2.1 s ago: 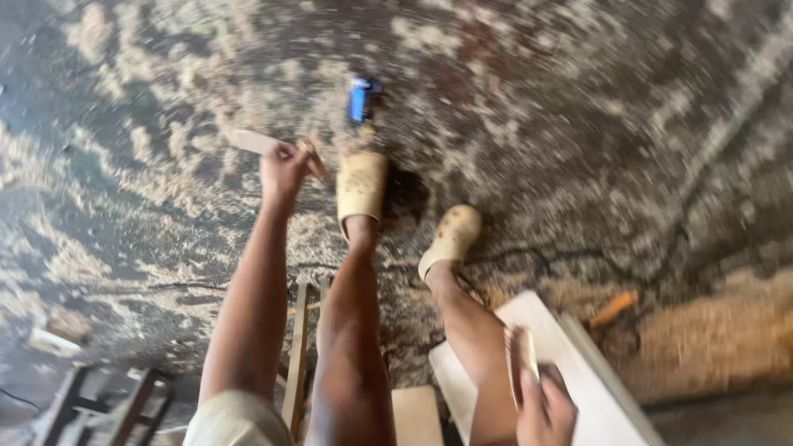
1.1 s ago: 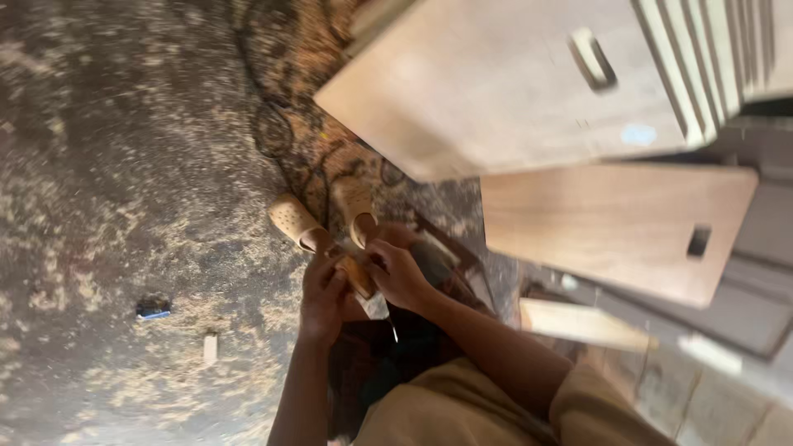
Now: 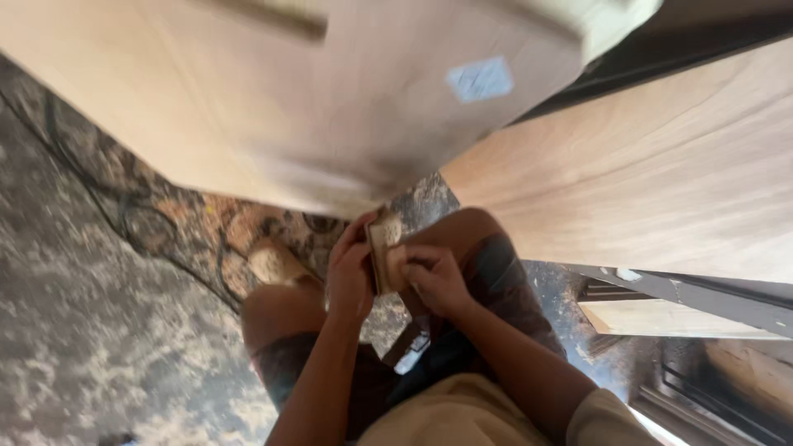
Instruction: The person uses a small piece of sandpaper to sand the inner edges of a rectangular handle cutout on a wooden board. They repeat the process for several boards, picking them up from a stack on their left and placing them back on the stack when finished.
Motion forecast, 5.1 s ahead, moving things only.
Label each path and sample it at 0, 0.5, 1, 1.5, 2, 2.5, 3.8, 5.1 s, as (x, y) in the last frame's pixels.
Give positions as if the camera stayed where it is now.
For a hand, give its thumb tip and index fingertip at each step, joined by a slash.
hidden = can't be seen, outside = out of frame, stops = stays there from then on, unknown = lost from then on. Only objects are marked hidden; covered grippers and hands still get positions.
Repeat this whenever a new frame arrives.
reddish sandpaper with printed backing: (384, 248) (446, 269) (485, 271) (511, 305) (537, 309) (507, 281) (519, 274) (538, 273)
small wooden sanding block: (398, 265) (468, 267) (523, 285) (538, 310) (551, 314) (541, 302) (512, 273) (520, 276)
left hand: (374, 248)/(376, 219) (440, 247)/(441, 227) (456, 267)/(464, 249) (503, 290)/(497, 263) (528, 299)/(531, 268) (498, 274)/(499, 259) (510, 273)/(510, 256) (517, 284)/(519, 263)
right hand: (404, 271)/(392, 265) (471, 269)/(472, 268) (529, 293)/(517, 279) (549, 313)/(532, 307) (557, 322)/(552, 312) (542, 311)/(542, 301) (523, 293)/(528, 275) (519, 289)/(531, 279)

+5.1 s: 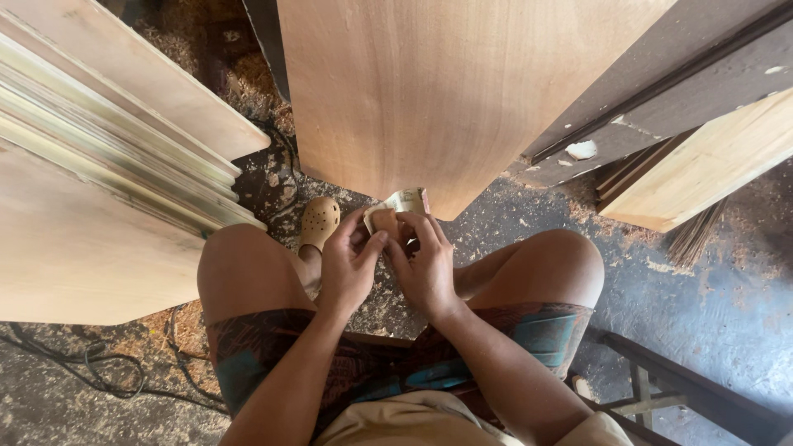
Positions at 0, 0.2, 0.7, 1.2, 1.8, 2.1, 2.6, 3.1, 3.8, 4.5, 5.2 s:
reddish sandpaper with printed backing: (403, 206) (411, 207) (409, 211) (384, 229) (372, 240) (384, 249) (387, 269) (401, 246) (386, 237) stops
small wooden sanding block: (384, 223) (392, 221) (384, 224) (366, 229) hidden hidden hidden hidden hidden hidden hidden
left hand: (384, 235)/(378, 209) (381, 236)/(389, 208) (386, 239)/(388, 211) (364, 232)/(367, 216) (365, 237)/(365, 215) (380, 244)/(388, 222) (387, 258)/(393, 237) (378, 245)/(384, 223) (378, 243)/(371, 245) (375, 238)/(371, 233) (381, 239)/(381, 233)
right hand: (390, 238)/(401, 216) (398, 236)/(410, 211) (398, 240)/(401, 215) (422, 232)/(454, 197) (392, 256)/(384, 233) (398, 244)/(397, 229) (403, 261)/(378, 255) (409, 236)/(395, 230) (390, 240)/(386, 232) (386, 242)/(386, 224) (390, 239)/(389, 216)

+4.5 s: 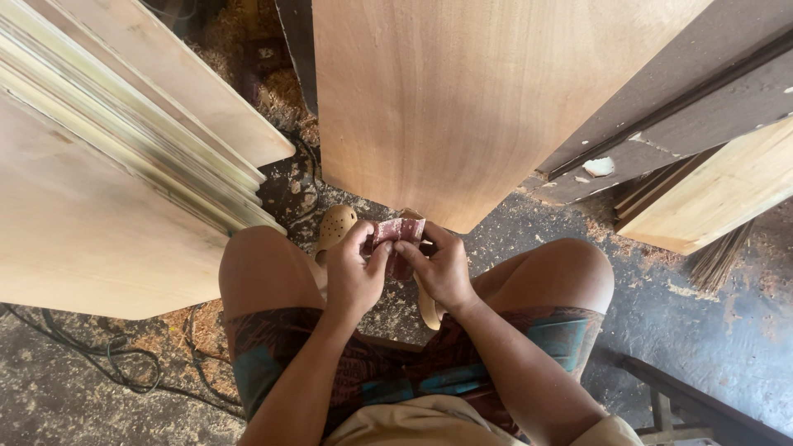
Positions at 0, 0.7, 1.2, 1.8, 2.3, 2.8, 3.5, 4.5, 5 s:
reddish sandpaper with printed backing: (399, 238) (401, 237) (403, 236) (401, 243) (398, 249) (392, 249) (400, 237) (375, 233) (380, 232)
left hand: (389, 241)/(385, 236) (394, 242)/(394, 236) (397, 240)/(391, 227) (394, 250)/(387, 232) (397, 252)/(384, 239) (397, 252)/(387, 247) (388, 241)/(376, 226) (373, 235)/(376, 227) (377, 218)/(382, 219)
right hand: (399, 245)/(400, 228) (403, 243)/(403, 220) (405, 240)/(400, 224) (404, 246)/(393, 233) (404, 251)/(394, 221) (396, 266)/(392, 235) (403, 260)/(397, 229) (388, 266)/(390, 229) (392, 258)/(397, 230)

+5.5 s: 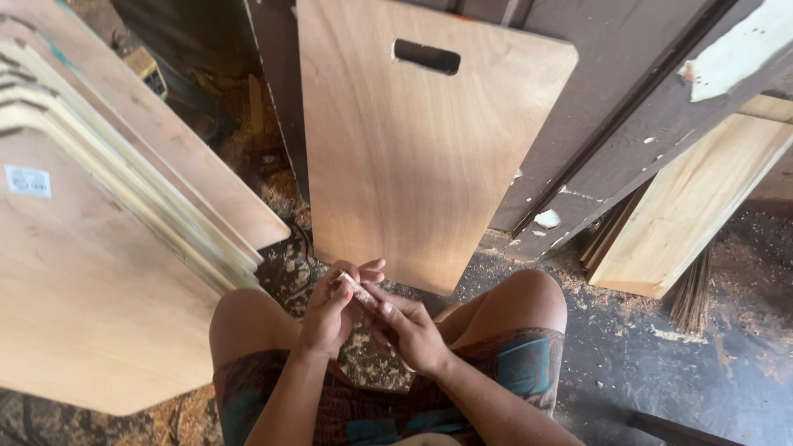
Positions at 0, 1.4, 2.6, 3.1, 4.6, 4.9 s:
reddish sandpaper with printed backing: (362, 295) (447, 239) (444, 197) (489, 183) (446, 183) (475, 179)
plywood board with handle cutout and orange mark: (419, 142) (421, 136) (438, 185) (431, 177) (424, 167) (435, 172)
left hand: (346, 284)/(357, 279) (402, 61)/(379, 34) (433, 173)/(397, 173) (437, 159)/(404, 141) (443, 146)/(394, 143) (435, 151)/(388, 138)
right hand: (384, 307)/(366, 284) (469, 248)/(447, 242) (444, 198)/(439, 180) (483, 178)/(480, 165) (437, 193)/(440, 170) (486, 184)/(479, 161)

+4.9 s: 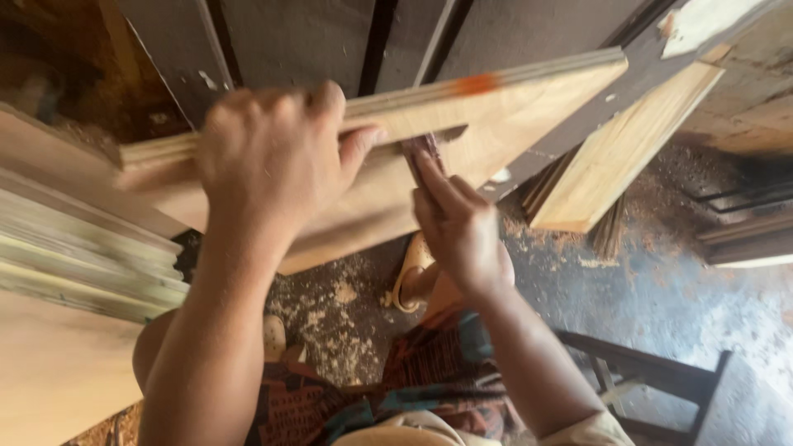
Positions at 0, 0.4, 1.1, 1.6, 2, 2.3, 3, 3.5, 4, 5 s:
reddish sandpaper with printed backing: (423, 157) (410, 142) (392, 180) (382, 157) hidden hidden hidden (424, 136) (448, 142) (394, 173)
plywood board with handle cutout and orange mark: (378, 173) (369, 170) (349, 175) (345, 171) (352, 223) (346, 222) (330, 217) (386, 156) (389, 160) (360, 182)
left hand: (372, 131)/(307, 115) (374, 126)/(309, 111) (380, 115)/(316, 107) (372, 112)/(308, 92) (354, 110)/(302, 105) unknown
right hand: (436, 163)/(425, 135) (401, 158)/(401, 136) (374, 162)/(377, 137) (379, 194)/(378, 156) (349, 159)/(354, 160) (262, 132)/(267, 133) (232, 84)/(235, 85) (413, 155)/(418, 131) (443, 165)/(448, 131) (386, 185)/(386, 148)

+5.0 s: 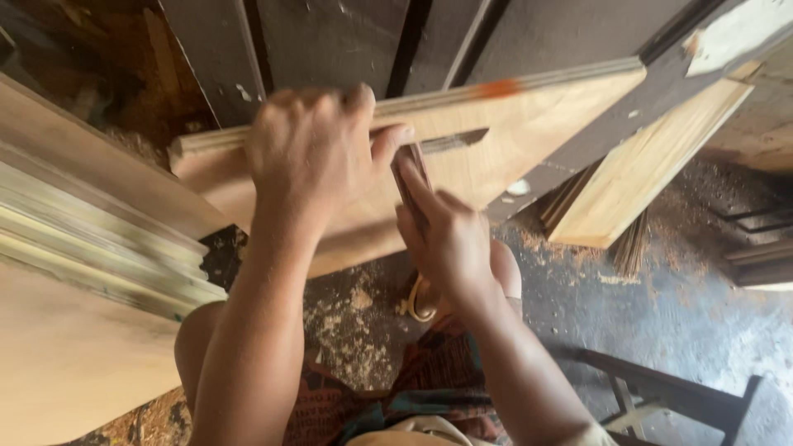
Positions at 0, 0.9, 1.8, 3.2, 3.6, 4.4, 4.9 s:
reddish sandpaper with printed backing: (411, 177) (415, 172) (451, 149) (397, 149) (445, 138) (396, 142) (400, 146)
plywood board with handle cutout and orange mark: (378, 186) (388, 183) (394, 181) (380, 182) (390, 178) (379, 177) (377, 177)
left hand: (404, 125)/(341, 115) (407, 127)/(353, 102) (404, 121)/(344, 126) (393, 115)/(338, 116) (394, 117)/(336, 119) (394, 114)/(335, 118) (396, 112)/(335, 104)
right hand: (403, 189)/(404, 154) (409, 186)/(412, 156) (450, 174)/(450, 133) (436, 181)/(407, 148) (453, 170)/(417, 138) (430, 174)/(401, 142) (413, 171)/(394, 144)

